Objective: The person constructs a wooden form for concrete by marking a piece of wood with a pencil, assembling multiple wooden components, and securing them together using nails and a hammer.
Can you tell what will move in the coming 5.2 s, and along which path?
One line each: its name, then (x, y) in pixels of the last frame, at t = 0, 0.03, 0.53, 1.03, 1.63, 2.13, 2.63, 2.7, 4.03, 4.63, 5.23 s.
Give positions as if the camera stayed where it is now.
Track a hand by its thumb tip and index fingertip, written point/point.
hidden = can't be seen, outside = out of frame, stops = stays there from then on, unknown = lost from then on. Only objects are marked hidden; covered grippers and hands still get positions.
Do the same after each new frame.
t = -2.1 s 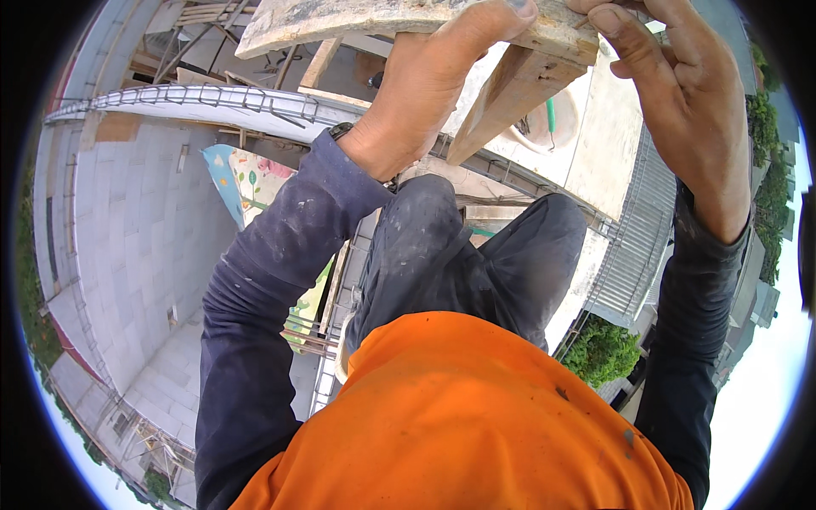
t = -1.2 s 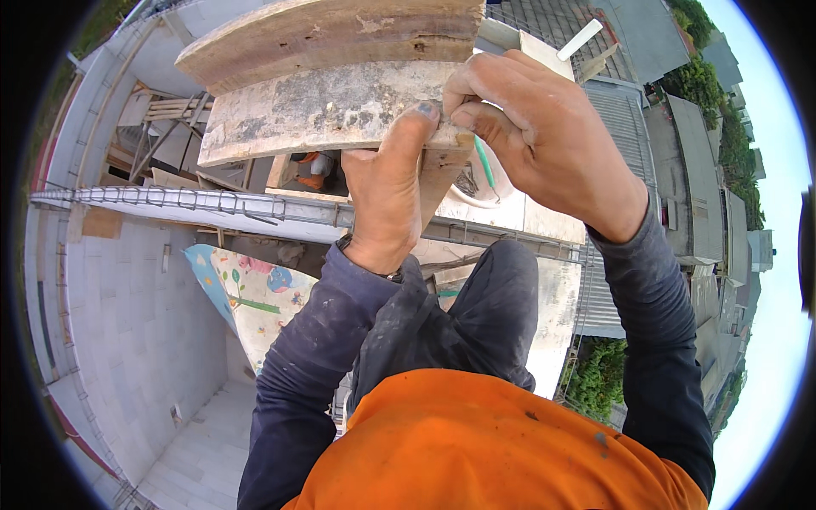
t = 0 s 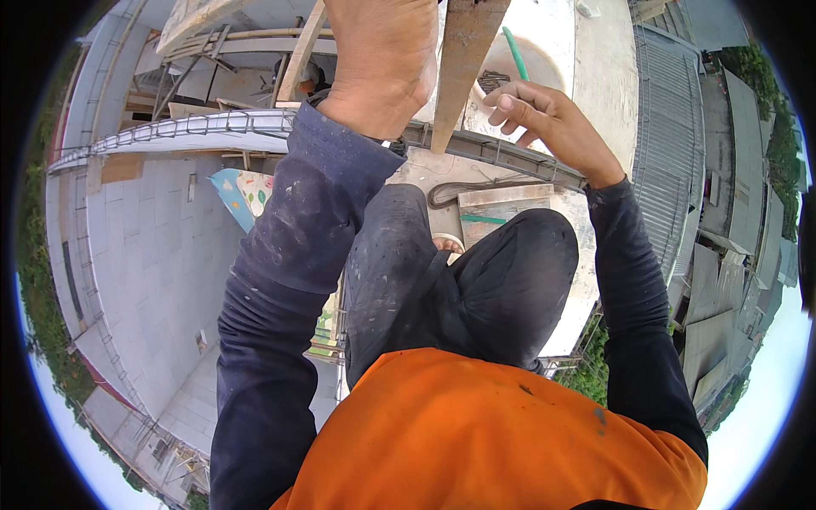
wooden form of L-shaped boards on a post: (453, 25) (463, 33) (487, 83) (495, 80) outside outside outside outside outside outside outside
hatchet with wooden handle: hidden hidden hidden (397, 275) (613, 190) (786, 193) hidden hidden (714, 7) (656, 70) (583, 87)
right hand: (505, 97)/(492, 106) (483, 124)/(476, 128) (376, 229)/(370, 227) (423, 271)/(423, 252) (652, 257)/(669, 240) (770, 280)/(767, 213) unknown

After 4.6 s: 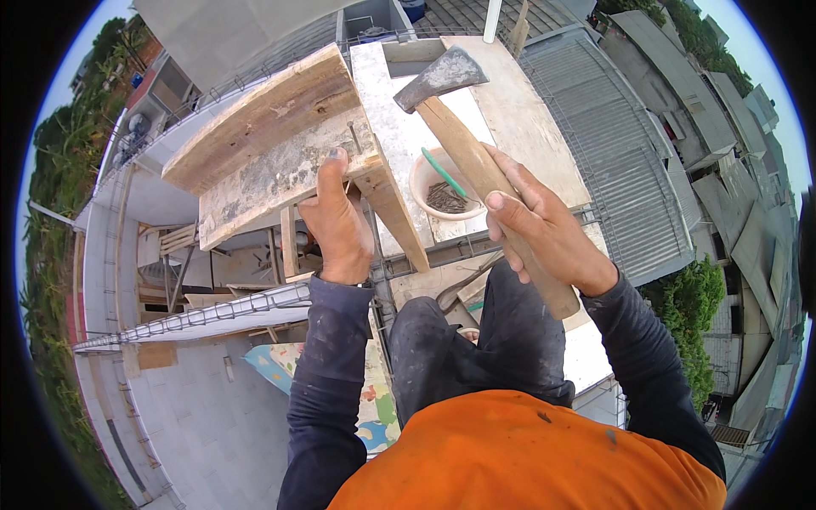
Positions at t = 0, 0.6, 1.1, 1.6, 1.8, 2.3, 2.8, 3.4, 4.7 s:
wooden form of L-shaped boards on a post: (296, 159) (297, 155) (297, 153) (307, 154) stops
hatchet with wooden handle: (474, 163) (450, 203) (453, 205) (495, 143) (471, 117) (453, 123) (454, 129) (642, 6) (464, 170)
steel nail: (354, 138) (355, 137) (352, 137) (368, 127) (372, 128) (381, 128) (379, 130) (387, 127) hidden
left hand: (335, 157)/(343, 155) (335, 154)/(339, 148) (335, 155)/(342, 148) (347, 147)/(354, 146) (352, 150)/(354, 146) (356, 147)/(365, 148) (358, 146)/(366, 148) (362, 145)/(375, 145) (345, 147)/(357, 139)
right hand: (495, 193)/(488, 152) (466, 232)/(460, 196) (471, 238)/(463, 201) (521, 211)/(515, 155) (526, 196)/(517, 117) (521, 180)/(501, 96) (527, 191)/(513, 96) (601, 130)/(591, 18) (528, 230)/(503, 142)

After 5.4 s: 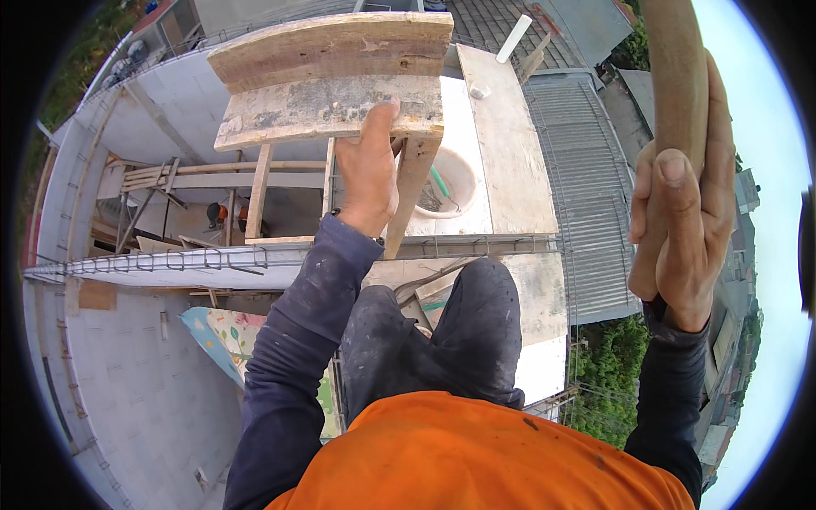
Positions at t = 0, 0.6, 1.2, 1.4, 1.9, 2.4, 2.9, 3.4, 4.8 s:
wooden form of L-shaped boards on a post: (354, 105) (361, 105) (352, 108) (339, 110) (330, 109) (344, 107) (310, 144) (293, 191) (298, 233)
hatchet with wooden handle: (680, 89) (715, 117) (552, 138) (552, 194) (535, 184) (528, 180) (485, 296) (477, 302) (477, 302)
left hand: (389, 107)/(397, 108) (400, 107)/(404, 107) (379, 110)/(387, 110) (361, 112)/(367, 103) (338, 114)/(344, 102) (349, 115)/(353, 103) (285, 155)/(300, 132) (257, 167)/(276, 136) (222, 156)/(246, 138)
right hand: (662, 160)/(665, 78) (664, 170)/(653, 98) (561, 203)/(558, 153) (554, 215)/(539, 197) (528, 209)/(517, 187) (520, 197)/(509, 188) (485, 316)/(498, 309) (488, 235)/(491, 232) (428, 201)/(425, 196)

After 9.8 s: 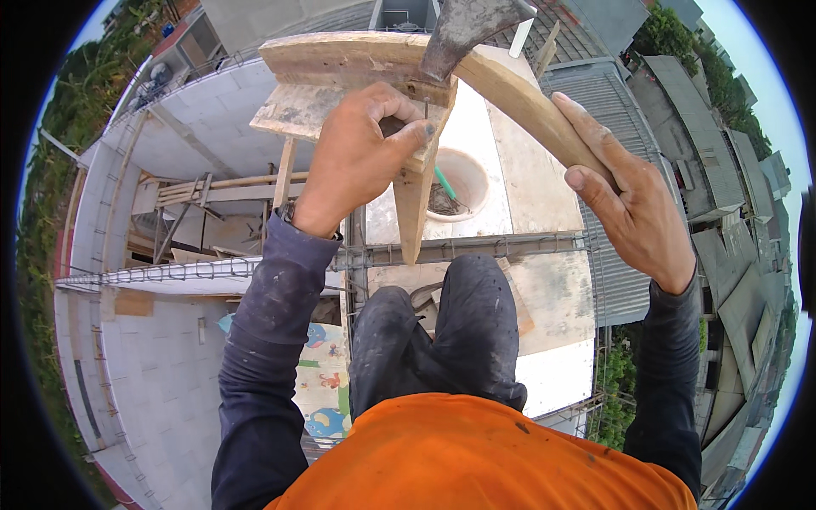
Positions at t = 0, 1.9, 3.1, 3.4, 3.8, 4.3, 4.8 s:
wooden form of L-shaped boards on a post: (370, 87) (357, 122) stops
hatchet with wooden handle: (516, 99) (464, 30) (527, 112) (673, 59) (747, 70) (737, 63) (558, 108)
steel nail: (426, 112) (433, 127) (441, 124) (439, 121) (440, 122) hidden hidden
left hand: (419, 129)/(410, 124) (355, 141)/(371, 133) (384, 127)/(389, 122) (385, 128)/(390, 123) (385, 126)/(388, 121) (388, 128)/(381, 121) (398, 131)/(399, 124)
right hand: (575, 171)/(570, 103) (437, 79)/(459, 46) (548, 182)/(574, 145) (602, 132)/(611, 100) (670, 103)/(655, 87) (642, 120)/(635, 106) (577, 179)/(600, 164)

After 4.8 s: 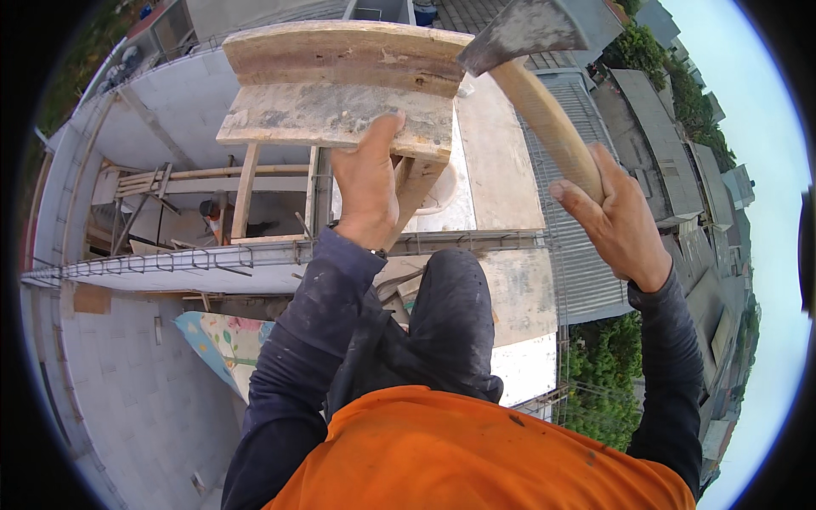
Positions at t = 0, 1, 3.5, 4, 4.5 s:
wooden form of L-shaped boards on a post: (354, 108) (325, 148) hidden hidden (218, 459)
hatchet with wooden handle: (542, 112) (492, 302) hidden hidden hidden
left hand: (399, 119)/(397, 113) (314, 140)/(330, 122) (104, 295)/(113, 243) unknown
right hand: (567, 171)/(581, 161) (487, 324)/(501, 318) unknown

